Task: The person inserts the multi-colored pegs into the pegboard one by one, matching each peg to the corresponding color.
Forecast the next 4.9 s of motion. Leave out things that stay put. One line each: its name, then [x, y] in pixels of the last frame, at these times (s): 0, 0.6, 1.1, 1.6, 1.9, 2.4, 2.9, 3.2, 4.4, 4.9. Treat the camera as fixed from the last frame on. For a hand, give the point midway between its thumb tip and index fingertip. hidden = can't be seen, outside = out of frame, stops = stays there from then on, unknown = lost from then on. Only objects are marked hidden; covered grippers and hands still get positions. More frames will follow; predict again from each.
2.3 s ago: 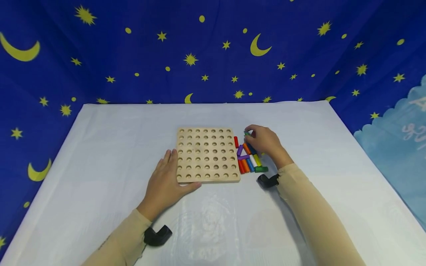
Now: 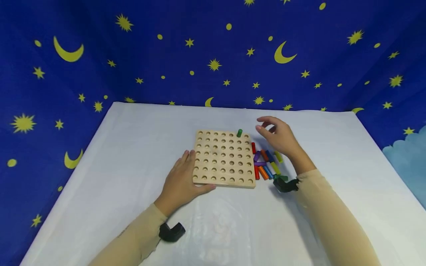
green peg: [281, 177] [281, 177] [278, 169] [267, 138] [253, 129] [247, 129] [248, 129] [247, 130] [247, 134] [247, 134]
right hand: [255, 124] [276, 179] [275, 171] [264, 139] [250, 130] [244, 130] [244, 130] [243, 131] [268, 137] [274, 154]

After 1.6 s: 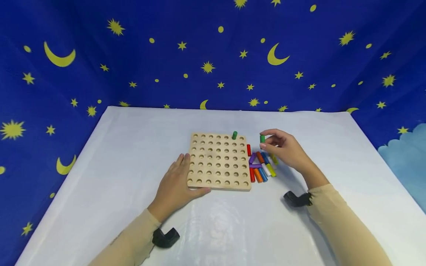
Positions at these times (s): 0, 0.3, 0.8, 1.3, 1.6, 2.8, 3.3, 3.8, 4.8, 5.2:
green peg: [262, 139] [248, 131] [243, 131] [243, 131] [242, 132] [243, 136] stops
yellow peg: [274, 159] [274, 159] [274, 159] [274, 159] [274, 159] [274, 159] [274, 157] [275, 157] [249, 140] [237, 136]
right hand: [259, 140] [245, 131] [239, 132] [239, 132] [238, 133] [264, 138] [270, 155] [271, 157] [244, 142] [233, 137]

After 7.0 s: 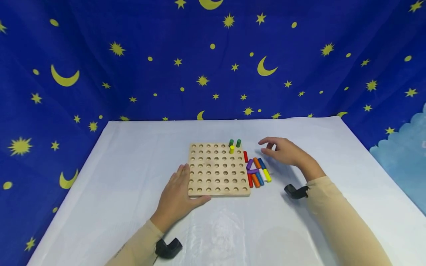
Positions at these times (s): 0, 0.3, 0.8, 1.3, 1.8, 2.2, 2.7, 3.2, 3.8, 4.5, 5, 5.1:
yellow peg: [267, 175] [267, 175] [267, 175] [265, 167] [253, 155] [240, 147] [239, 147] [239, 148] stops
white peg: hidden hidden hidden hidden hidden hidden hidden hidden hidden [270, 163] [268, 157] [264, 156]
right hand: [258, 148] [262, 169] [264, 178] [262, 169] [250, 156] [237, 147] [235, 148] unknown

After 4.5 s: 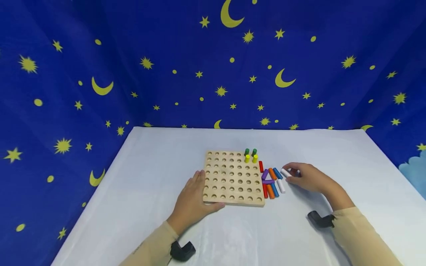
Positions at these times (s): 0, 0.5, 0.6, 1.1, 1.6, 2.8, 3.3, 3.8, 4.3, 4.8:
white peg: [286, 174] [283, 167] [280, 166] [262, 164] [252, 164] [248, 165] stops
white peg: [282, 186] [282, 186] [282, 186] [282, 186] [282, 186] [282, 186] [282, 186] [281, 185] [282, 184] [273, 170]
right hand: [282, 174] [279, 168] [276, 167] [259, 166] [247, 166] [247, 160] [281, 170] [278, 186] [278, 186] [268, 171]

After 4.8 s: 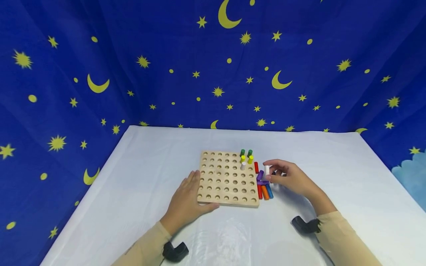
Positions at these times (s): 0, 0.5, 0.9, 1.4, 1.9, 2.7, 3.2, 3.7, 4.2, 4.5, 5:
white peg: [268, 171] [255, 167] stops
blue peg: hidden hidden hidden hidden hidden [275, 173] [276, 173] [276, 169] [268, 165] [258, 169] [247, 172]
right hand: [263, 172] [251, 168] [248, 166] [248, 165] [254, 159] [270, 174] [271, 175] [273, 170] [266, 165] [256, 170] [244, 174]

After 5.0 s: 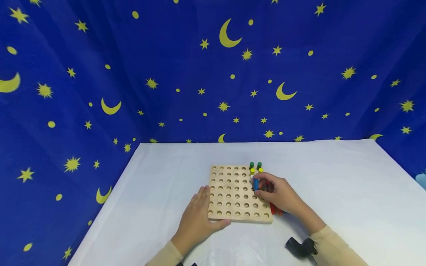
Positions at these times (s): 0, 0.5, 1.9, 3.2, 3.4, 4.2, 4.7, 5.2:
blue peg: [282, 205] [282, 205] [282, 205] [280, 201] [281, 201] [264, 189] [262, 184] [262, 184]
right hand: [252, 186] [250, 186] [269, 180] [277, 203] [278, 204] [261, 191] [260, 186] [259, 186]

